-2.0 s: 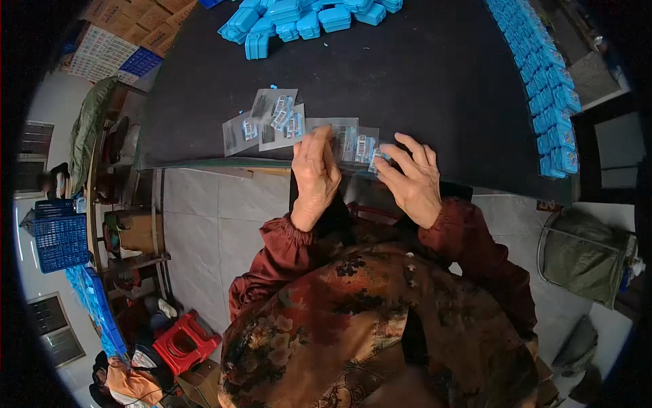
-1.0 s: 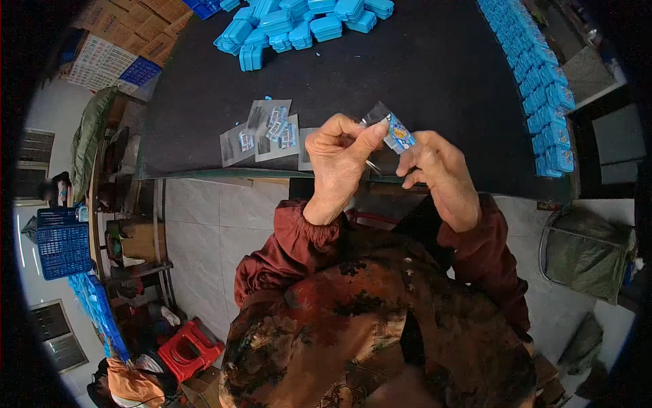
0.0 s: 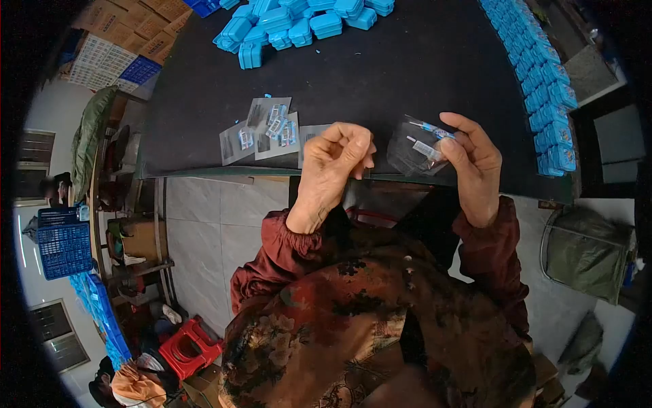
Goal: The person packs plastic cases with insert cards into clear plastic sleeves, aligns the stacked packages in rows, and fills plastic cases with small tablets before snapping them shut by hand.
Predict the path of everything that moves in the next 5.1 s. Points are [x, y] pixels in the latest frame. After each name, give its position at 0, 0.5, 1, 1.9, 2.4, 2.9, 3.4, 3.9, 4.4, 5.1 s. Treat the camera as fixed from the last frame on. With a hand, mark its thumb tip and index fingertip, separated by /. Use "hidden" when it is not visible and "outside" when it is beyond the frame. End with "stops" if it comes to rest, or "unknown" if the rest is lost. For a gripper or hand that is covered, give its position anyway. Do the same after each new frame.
clear plastic sleeve with printed card: [421, 146] [408, 169] [392, 155] [394, 166] [410, 143] [399, 128] [413, 122] [425, 128] [433, 135] [442, 144]
blue plastic case: [250, 55] [250, 55] [250, 55] [250, 55] [250, 55] [250, 55] [248, 55] [296, 58] [381, 123] [392, 139]
left hand: [361, 136]/[370, 140] [396, 172]/[401, 170] [375, 145]/[376, 141] [383, 144]/[385, 143] [387, 155]/[391, 144] [387, 155]/[391, 150] [250, 62]/[232, 50] [300, 70]/[293, 47] [387, 145]/[378, 99] [392, 161]/[395, 117]
right hand: [446, 139]/[443, 118] [421, 162]/[418, 134] [421, 159]/[420, 138] [410, 187]/[407, 182] [430, 169]/[419, 173] [425, 152]/[416, 153] [443, 144]/[440, 146] [453, 148]/[448, 149] [461, 153]/[453, 154] [463, 170]/[458, 169]

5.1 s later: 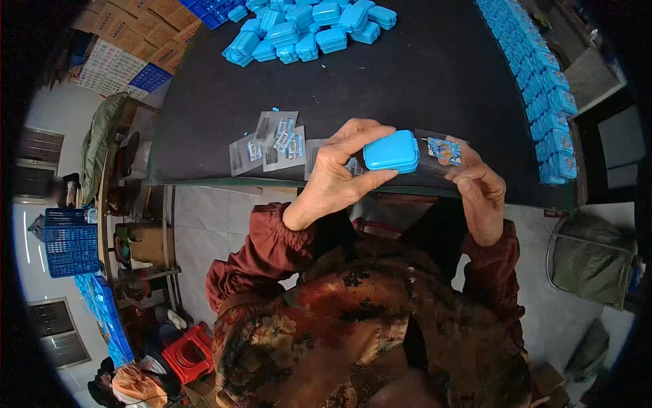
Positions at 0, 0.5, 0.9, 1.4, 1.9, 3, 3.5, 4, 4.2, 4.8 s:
clear plastic sleeve with printed card: [440, 157] [432, 158] [434, 140] [438, 136] [434, 140] [443, 154] [443, 159] [441, 161] [445, 160] [571, 135]
blue plastic case: [391, 153] [396, 159] [411, 149] [434, 141] [433, 141] [442, 157] [443, 159] [441, 163] [445, 162] [571, 135]
left hand: [392, 174]/[395, 132] [397, 180]/[407, 141] [412, 171]/[418, 131] [429, 160]/[430, 111] [436, 155]/[431, 130] [456, 171]/[442, 139] [440, 146]/[437, 138] [450, 169]/[442, 144] [450, 163]/[440, 143] [444, 153]/[445, 139]
right hand: [460, 182]/[456, 180] [449, 183]/[448, 180] [451, 172]/[492, 129] [432, 159]/[469, 114] [425, 170]/[459, 118] [435, 182]/[457, 124] [433, 178]/[462, 133] [432, 183]/[457, 134] [434, 182]/[465, 137] [554, 137]/[576, 126]

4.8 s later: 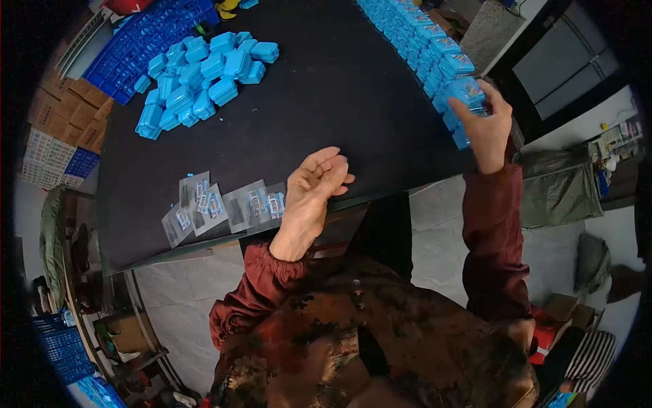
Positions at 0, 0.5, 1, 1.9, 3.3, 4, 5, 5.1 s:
clear plastic sleeve with printed card: [466, 93] [472, 80] stops
blue plastic case: [466, 93] [472, 80] stops
clear plastic sleeve with printed card: [273, 203] [273, 203] [273, 203] [285, 193] [305, 167] [308, 171] [299, 193] [299, 194]
left hand: [338, 166]/[339, 151] [317, 176]/[313, 159] [230, 211]/[225, 200] [269, 195]/[297, 207] [237, 194]/[217, 193] [241, 179]/[236, 171] [274, 186]/[296, 193] [275, 183]/[295, 206]
right hand: [449, 103]/[471, 82] [457, 81]/[481, 73] [311, 217]/[301, 174] [311, 201]/[309, 198] [320, 161]/[324, 169] [317, 173]/[315, 178] [315, 204]/[316, 179] [313, 214]/[311, 186]

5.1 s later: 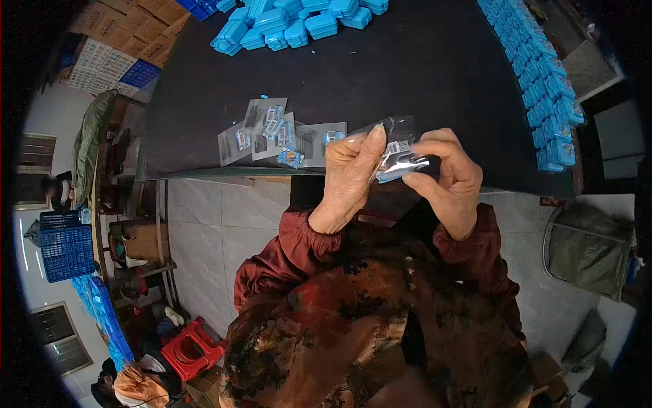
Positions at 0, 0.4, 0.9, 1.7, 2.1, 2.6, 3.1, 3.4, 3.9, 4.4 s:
clear plastic sleeve with printed card: [393, 149] [395, 153] [396, 155] [419, 139] [403, 147] [419, 145] [441, 128] [455, 129] [428, 124] [434, 130]
blue plastic case: [271, 20] [271, 20] [271, 20] [271, 20] [271, 20] [271, 20] [271, 20] [276, 18] [368, 108] [387, 133]
left hand: [375, 128]/[387, 160] [382, 129]/[399, 147] [384, 126]/[396, 150] [403, 158]/[399, 142] [397, 154]/[406, 158] [409, 189]/[408, 179] [278, 41]/[275, 24] [282, 26]/[275, 8] [380, 130]/[371, 88] [391, 156]/[389, 109]
right hand: [403, 175]/[414, 145] [410, 179]/[424, 139] [406, 179]/[419, 161] [448, 135]/[427, 138] [428, 162]/[417, 154] [445, 154]/[437, 161] [472, 138]/[464, 152] [485, 140]/[474, 153] [458, 134]/[446, 147] [462, 141]/[451, 152]

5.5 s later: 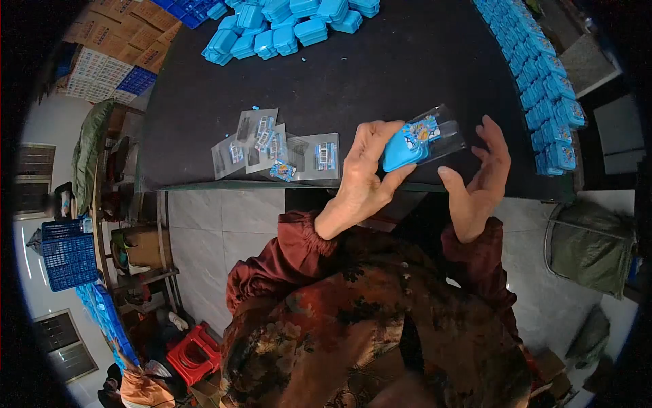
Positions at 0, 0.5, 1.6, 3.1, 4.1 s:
clear plastic sleeve with printed card: [430, 135] [428, 126] [425, 135] [435, 177] [432, 174]
blue plastic case: [405, 149] [424, 132] [426, 136] [435, 177] [431, 176]
left hand: [408, 169]/[409, 127] [420, 162]/[410, 109] [427, 160]/[414, 115] [430, 171]/[433, 164] [440, 177]/[436, 160]
right hand: [437, 166]/[477, 127] [417, 155]/[439, 121] [405, 176]/[430, 111] [423, 194]/[457, 144] [411, 191]/[448, 153]

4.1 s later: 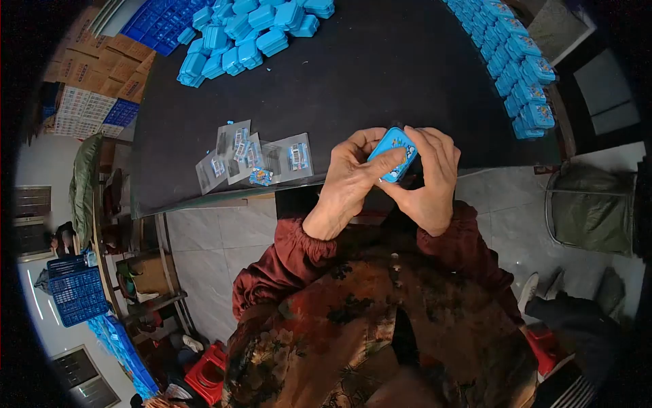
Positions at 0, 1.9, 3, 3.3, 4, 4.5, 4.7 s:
clear plastic sleeve with printed card: [393, 153] [539, 75] stops
blue plastic case: [393, 155] [539, 75] stops
small blue printed card: [261, 177] [261, 177] [261, 177] [261, 177] [261, 177] [255, 166] [264, 175]
left hand: [403, 154]/[399, 140] [512, 68]/[488, 73] [542, 77]/[512, 58] [516, 98]/[495, 63] [237, 175]/[229, 164] [246, 170]/[226, 159] [247, 152]/[244, 148]
right hand: [381, 175]/[407, 129] [579, 120]/[555, 96] [574, 103]/[558, 75] [606, 137]/[602, 111] [278, 160]/[275, 140] [267, 141]/[275, 142] [265, 138]/[268, 134]

